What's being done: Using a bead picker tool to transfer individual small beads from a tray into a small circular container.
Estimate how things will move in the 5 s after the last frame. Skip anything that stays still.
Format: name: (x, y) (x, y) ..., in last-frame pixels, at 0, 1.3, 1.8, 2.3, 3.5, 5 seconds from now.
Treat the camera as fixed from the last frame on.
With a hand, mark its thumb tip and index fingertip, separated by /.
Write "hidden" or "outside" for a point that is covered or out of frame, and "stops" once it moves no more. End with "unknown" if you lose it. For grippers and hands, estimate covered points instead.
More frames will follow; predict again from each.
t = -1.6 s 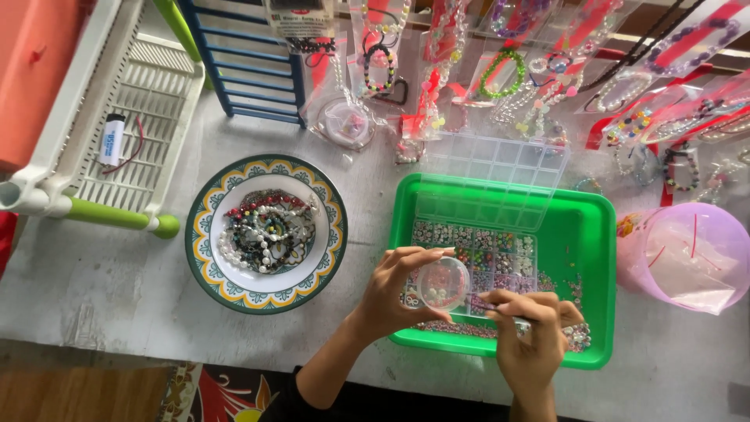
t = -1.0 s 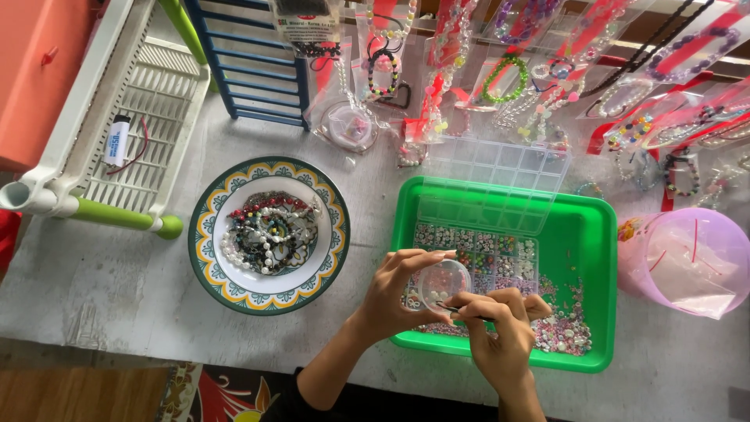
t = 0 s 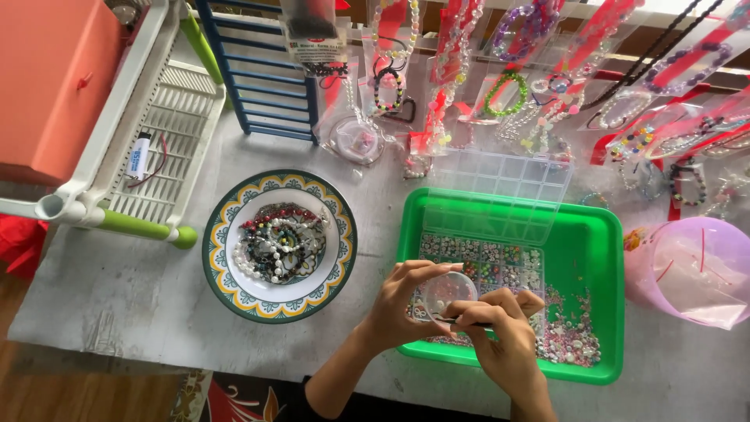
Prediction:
small clear round container: (449, 297) (451, 300) (451, 300) (449, 292) (447, 291) (435, 277)
metal bead picker tweezers: (465, 322) (469, 330) (481, 330) (553, 310) (526, 302) (513, 287)
left hand: (453, 335)/(446, 272) (455, 342)/(449, 276) (455, 343)/(446, 275) (457, 333)/(442, 268) (457, 331)/(440, 268) (448, 312)/(425, 254)
right hand: (463, 319)/(460, 319) (470, 319)/(463, 325) (478, 320)/(476, 327) (550, 306)/(557, 313) (526, 304)/(526, 299) (503, 291)/(512, 286)

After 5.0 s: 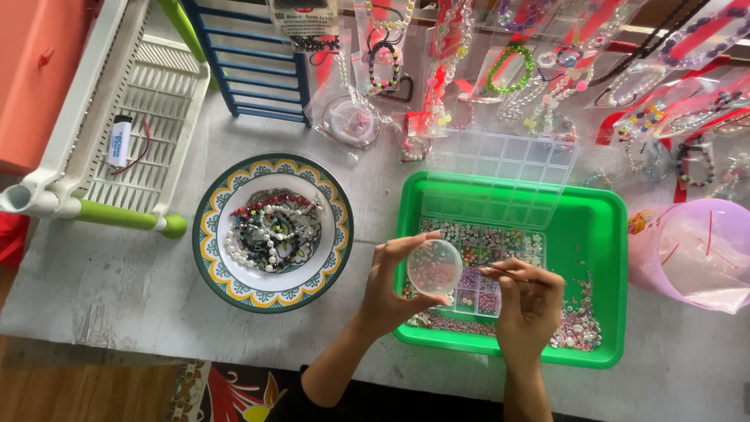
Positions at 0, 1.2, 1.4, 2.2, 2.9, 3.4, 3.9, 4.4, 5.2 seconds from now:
small clear round container: (435, 267) (422, 256) (413, 249) (405, 248) (416, 257) (418, 257) (396, 245) (406, 251) (407, 250)
metal bead picker tweezers: (516, 275) (493, 281) (478, 277) (467, 273) (463, 274) (445, 270) (475, 269) (501, 264) (467, 278)
left hand: (449, 303)/(425, 243) (437, 289)/(410, 231) (432, 284)/(397, 226) (425, 280)/(390, 224) (431, 291)/(404, 233) (434, 291)/(406, 233) (416, 275)/(380, 223) (424, 287)/(391, 228) (423, 283)/(394, 227)
right hand: (505, 280)/(516, 275) (480, 277)/(489, 279) (470, 278)/(474, 281) (458, 273)/(463, 273) (457, 272)/(462, 271) (442, 264)/(444, 270) (460, 268)/(474, 270) (482, 261)/(497, 264) (463, 271)/(466, 276)

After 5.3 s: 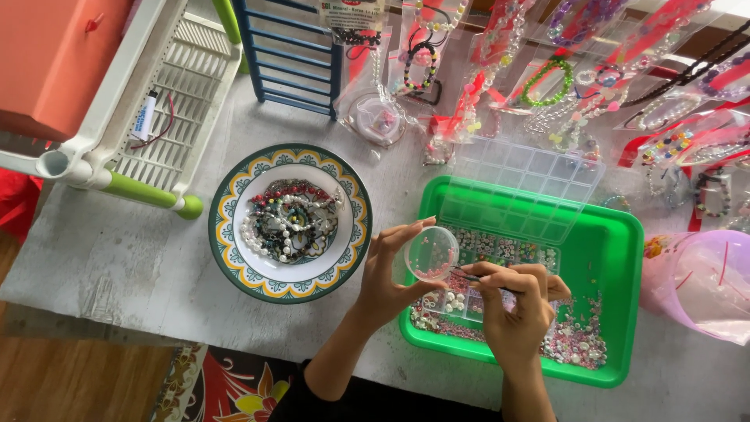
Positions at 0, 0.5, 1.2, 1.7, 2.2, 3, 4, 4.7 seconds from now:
small clear round container: (431, 253) (434, 255) (421, 246) (461, 268) (540, 355) (522, 312) (517, 289) (521, 300)
metal bead picker tweezers: (483, 281) (477, 281) (511, 286) (619, 347) (650, 377) (567, 307) (589, 322) (569, 307)
left hand: (445, 287)/(421, 229) (446, 288)/(423, 230) (439, 281)/(408, 222) (480, 311)/(443, 234) (548, 408)/(528, 316) (535, 365)/(514, 287) (526, 326)/(516, 261) (527, 343)/(526, 272)
right hand: (484, 276)/(487, 282) (474, 277)/(477, 279) (502, 288)/(514, 284) (617, 344)/(628, 346) (609, 369)/(645, 375) (533, 306)/(561, 305) (566, 314)/(586, 318) (539, 301)/(564, 304)

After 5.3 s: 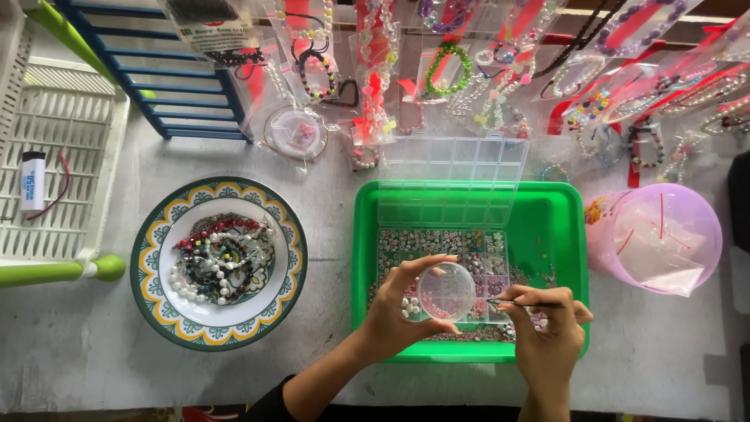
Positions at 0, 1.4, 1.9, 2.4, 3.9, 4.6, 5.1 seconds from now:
small clear round container: (446, 292) (448, 293) (450, 296) (449, 295) (404, 269) (423, 279) (443, 292)
metal bead picker tweezers: (525, 304) (521, 310) (487, 286) (505, 299) (412, 269) (507, 290) (518, 301)
left hand: (456, 332)/(443, 262) (456, 336)/(443, 262) (459, 337)/(446, 267) (459, 337)/(444, 267) (418, 308)/(396, 243) (436, 321)/(415, 253) (447, 331)/(442, 264)
right hand: (504, 299)/(519, 304) (504, 304)/(513, 313) (466, 285)/(484, 284) (483, 292)/(500, 298) (397, 268)/(403, 266) (479, 285)/(497, 289) (497, 295)/(510, 299)

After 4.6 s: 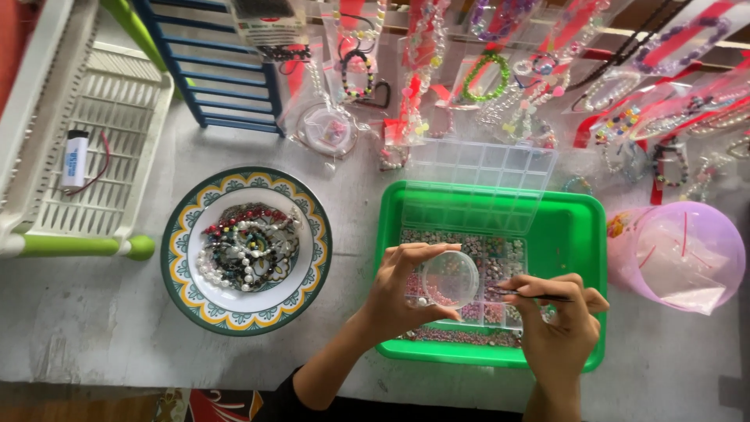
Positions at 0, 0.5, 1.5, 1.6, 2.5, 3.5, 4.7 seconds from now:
small clear round container: (450, 279) (468, 293) (469, 296) (470, 295) (469, 294) (466, 293) (443, 281)
metal bead picker tweezers: (533, 294) (542, 307) (546, 315) (544, 319) (535, 320) (493, 318) (514, 290)
left hand: (460, 321)/(444, 252) (470, 332)/(468, 266) (470, 335)/(468, 270) (470, 335)/(469, 270) (470, 334)/(467, 267) (469, 332)/(467, 269) (453, 321)/(433, 252)
right hand: (505, 288)/(524, 293) (520, 300)/(534, 305) (525, 309)/(539, 314) (520, 310)/(539, 316) (520, 313)/(529, 320) (482, 311)/(487, 314) (496, 289)/(510, 286)

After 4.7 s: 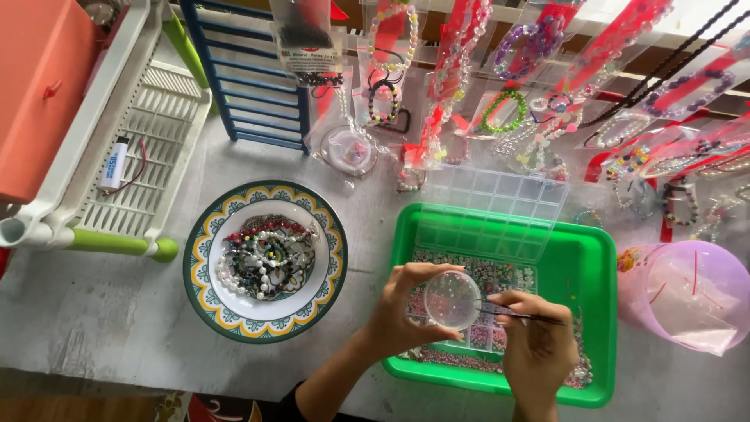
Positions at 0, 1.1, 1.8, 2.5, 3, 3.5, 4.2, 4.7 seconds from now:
small clear round container: (452, 300) (500, 331) (508, 323) (502, 320) stops
metal bead picker tweezers: (521, 314) (546, 324) (525, 328) (565, 331) (527, 334) (566, 336) (530, 340) (525, 339)
left hand: (460, 340)/(444, 272) (501, 371)/(501, 303) (515, 361)/(507, 297) (509, 362)/(499, 295) (507, 360)/(500, 295) (506, 362)/(497, 296) (506, 365)/(502, 298) (504, 369)/(500, 301)
right hand: (503, 312)/(518, 310) (539, 321)/(545, 324) (508, 321)/(518, 326) (548, 323)/(561, 332) (513, 326)/(523, 331) (557, 327)/(561, 335) (516, 331)/(526, 338) (511, 329)/(520, 339)

